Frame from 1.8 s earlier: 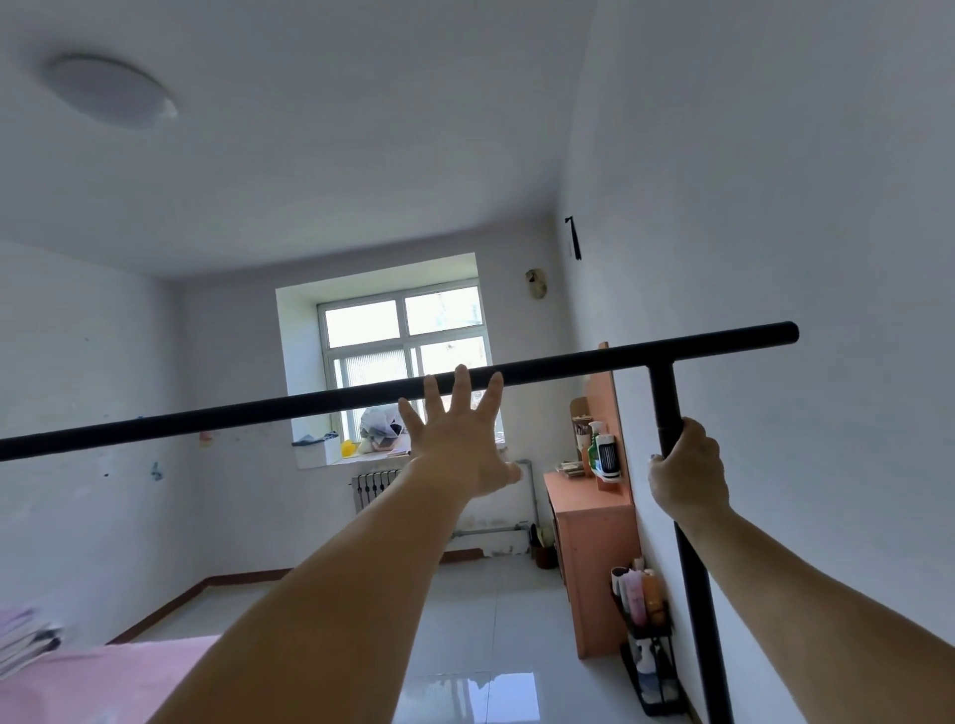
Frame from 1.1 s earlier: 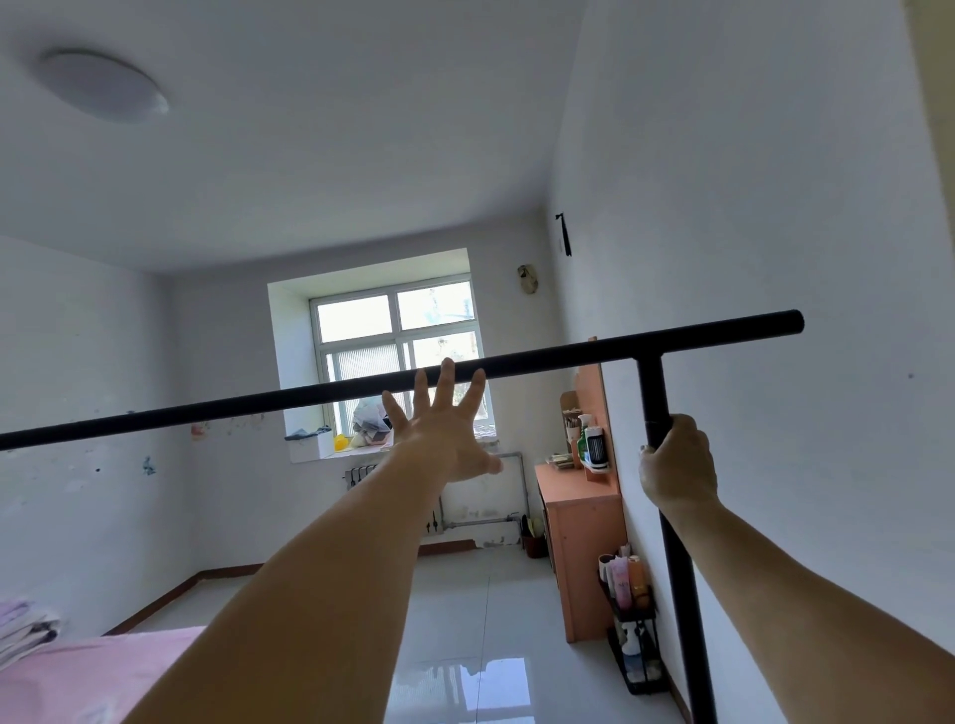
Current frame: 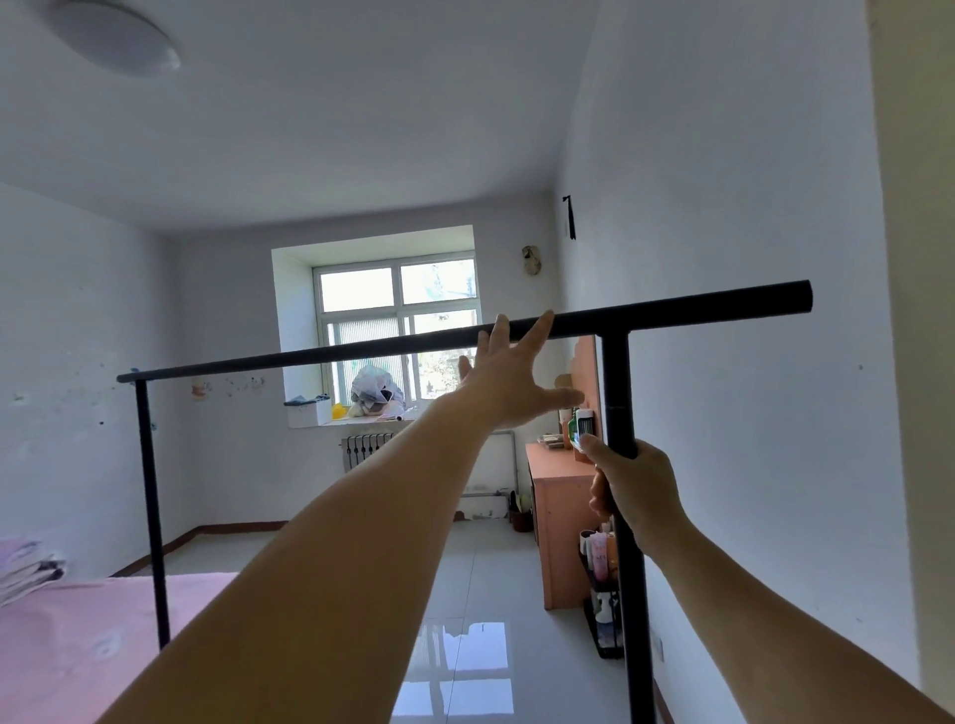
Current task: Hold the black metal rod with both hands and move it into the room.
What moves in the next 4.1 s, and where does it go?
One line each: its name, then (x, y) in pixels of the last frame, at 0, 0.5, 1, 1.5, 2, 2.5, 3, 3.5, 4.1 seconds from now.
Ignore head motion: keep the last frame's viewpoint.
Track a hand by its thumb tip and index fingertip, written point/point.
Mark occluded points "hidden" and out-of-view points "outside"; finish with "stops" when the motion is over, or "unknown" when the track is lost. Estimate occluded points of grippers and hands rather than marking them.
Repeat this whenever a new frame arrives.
black metal clothes rack: (612, 322) (563, 331) (525, 334) (482, 342) (480, 344) (489, 344) stops
left hand: (580, 397)/(549, 309) (515, 401)/(503, 316) (470, 390)/(474, 325) (427, 376)/(449, 338) (439, 376)/(453, 335) (471, 366)/(474, 348) (476, 363)/(478, 352) stops
right hand: (584, 438)/(589, 464) (547, 435)/(549, 447) (513, 428)/(515, 441) (472, 416)/(474, 424) (471, 408)/(470, 414) (482, 400)/(484, 405) (484, 396)/(486, 397) (485, 390)/(487, 392) (487, 386)/(489, 386)

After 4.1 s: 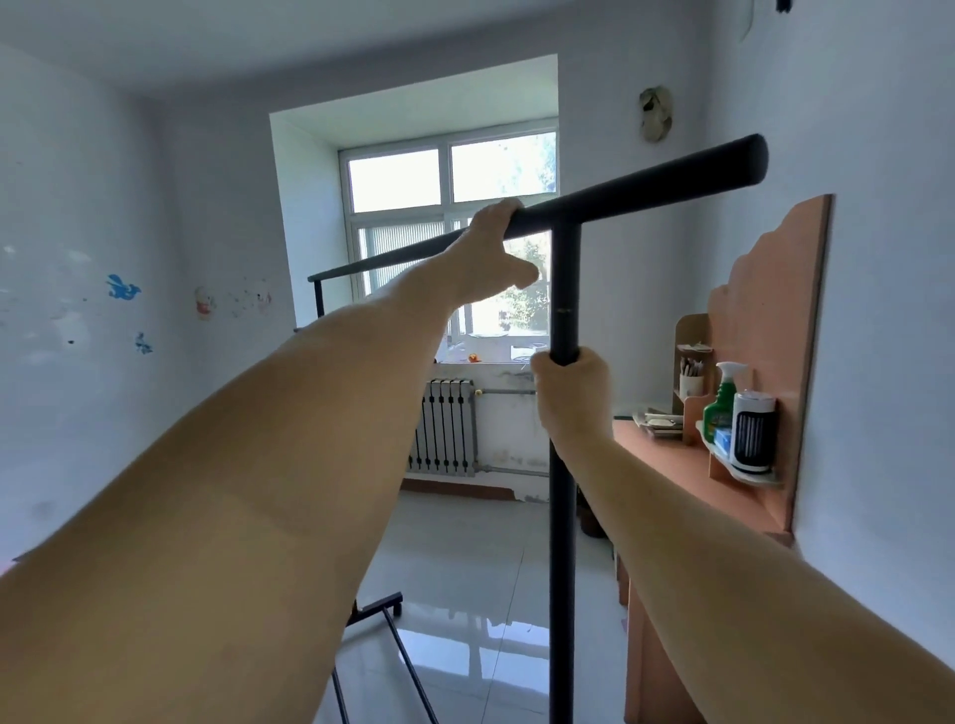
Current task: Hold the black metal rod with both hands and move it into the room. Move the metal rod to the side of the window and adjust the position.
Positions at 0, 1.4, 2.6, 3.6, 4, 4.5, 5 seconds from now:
black metal clothes rack: (566, 215) (554, 233) (533, 254) (510, 262) (499, 264) (494, 266) (491, 268)
left hand: (525, 275)/(527, 233) (558, 260)/(534, 242) (536, 273)/(520, 256) (514, 275)/(497, 262) (503, 276)/(487, 266) stops
right hand: (537, 364)/(543, 368) (526, 354)/(529, 384) (518, 335)/(523, 347) (498, 333)/(503, 337) (488, 330)/(492, 333) (486, 326)/(490, 328) (483, 323)/(487, 326)

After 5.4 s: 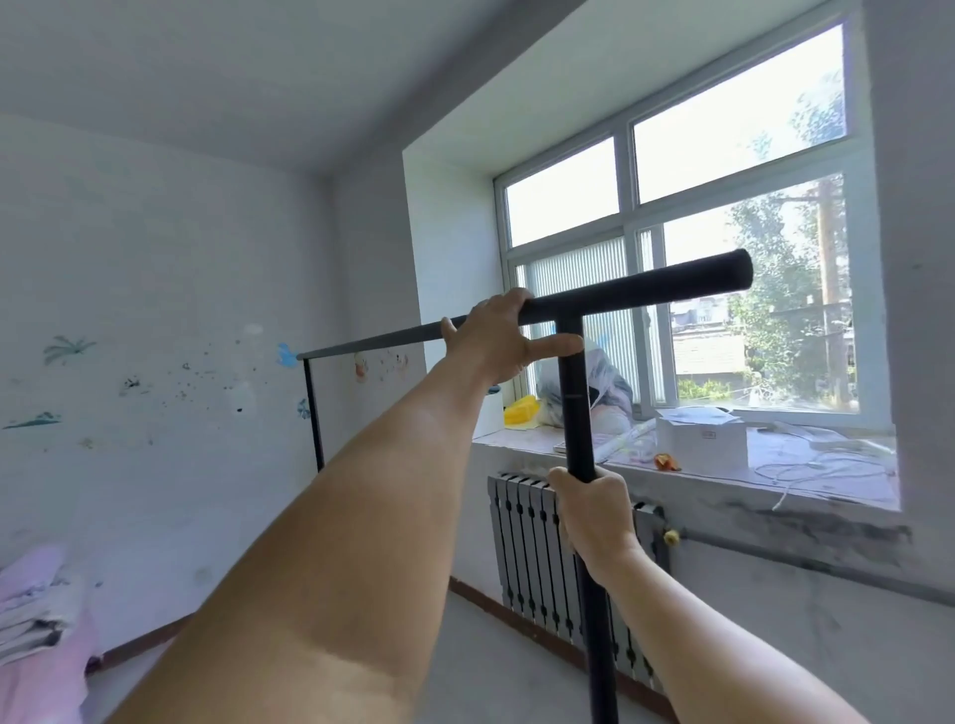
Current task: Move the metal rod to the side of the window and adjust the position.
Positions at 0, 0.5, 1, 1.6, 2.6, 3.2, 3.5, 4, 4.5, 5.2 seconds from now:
black metal clothes rack: (569, 306) (547, 314) (538, 318) (535, 319) (592, 311) (543, 319) (544, 321) (546, 319) (553, 318) (487, 328)
left hand: (582, 334)/(536, 313) (557, 335)/(517, 313) (550, 334)/(519, 319) (552, 339)/(526, 346) (612, 358)/(606, 359) (560, 358)/(561, 369) (556, 351)/(512, 324) (552, 334)/(532, 321) (562, 334)/(534, 322) (499, 354)/(457, 320)
right hand: (549, 482)/(556, 492) (534, 458)/(541, 462) (520, 426)/(533, 441) (535, 471)/(537, 488) (586, 488)/(591, 502) (549, 499)/(563, 511) (544, 488)/(560, 497) (548, 487)/(570, 495) (556, 485)/(576, 490) (494, 472)/(500, 481)

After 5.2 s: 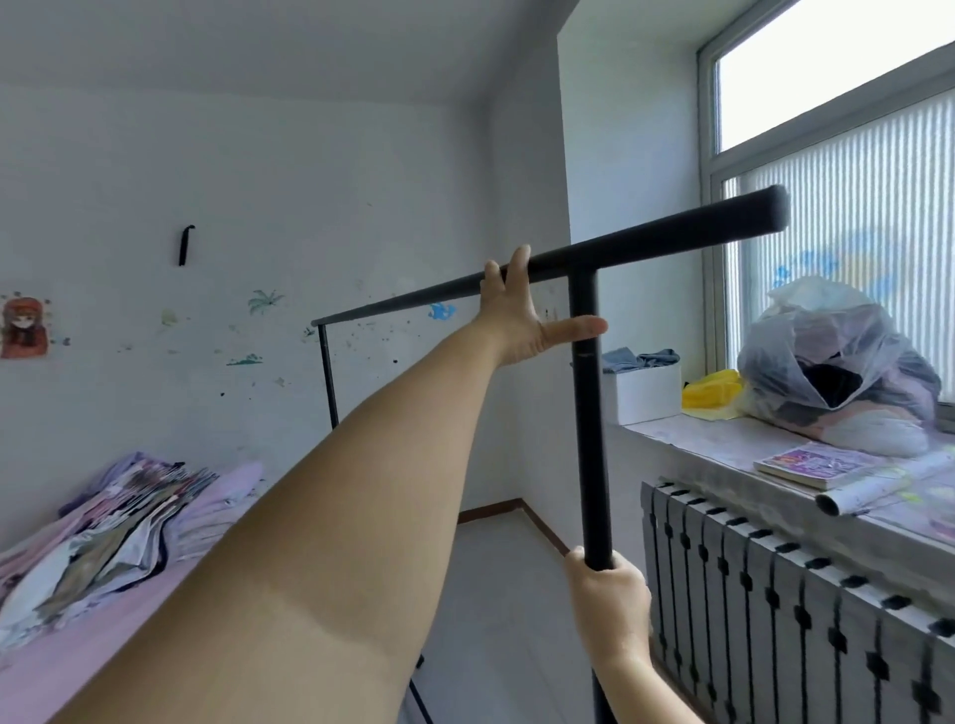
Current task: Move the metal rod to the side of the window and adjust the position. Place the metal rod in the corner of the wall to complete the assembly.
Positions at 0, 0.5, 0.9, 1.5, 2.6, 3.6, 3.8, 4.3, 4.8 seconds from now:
black metal clothes rack: (582, 260) (501, 280) (439, 293) (412, 304) (431, 307) (466, 306) (477, 305) (498, 304) (509, 303)
left hand: (600, 319)/(523, 246) (509, 321)/(466, 272) (445, 329)/(419, 288) (418, 329)/(402, 305) (430, 326)/(419, 308) (468, 321)/(454, 306) (475, 321)/(464, 307) (490, 328)/(480, 307) (514, 340)/(510, 334)
right hand: (580, 557)/(587, 584) (502, 493)/(498, 513) (445, 471)/(449, 483) (417, 437)/(419, 443) (433, 409)/(438, 409) (465, 386)/(467, 388) (474, 381)/(476, 385) (492, 370)/(502, 379) (511, 378)/(513, 374)

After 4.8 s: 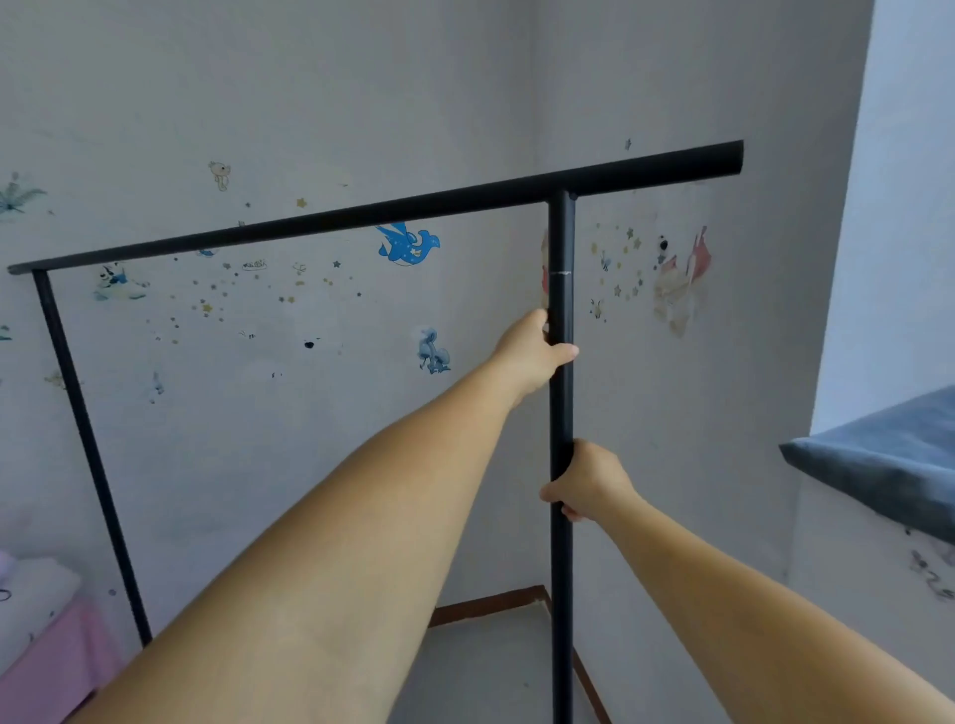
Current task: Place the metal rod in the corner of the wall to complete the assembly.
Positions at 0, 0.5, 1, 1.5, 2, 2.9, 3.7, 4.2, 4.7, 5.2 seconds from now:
black metal clothes rack: (561, 187) (576, 197) (597, 204) (596, 206) (566, 218) (541, 228) (515, 240) (505, 339) (501, 333) (499, 331)
left hand: (573, 346)/(556, 320) (586, 327)/(573, 311) (524, 248)/(534, 188) (516, 231)/(523, 201) (493, 244)/(504, 213) (555, 297)/(548, 293) (527, 296)/(518, 288) (509, 297)/(503, 288) (498, 296)/(498, 287) (495, 296)/(496, 286)
right hand: (548, 493)/(556, 471) (570, 459)/(574, 438) (583, 432)/(588, 415) (585, 419)/(592, 405) (561, 403)/(567, 390) (540, 383)/(545, 373) (522, 398)/(521, 393) (510, 387)/(508, 382) (505, 377)/(505, 373) (503, 373)/(502, 370)

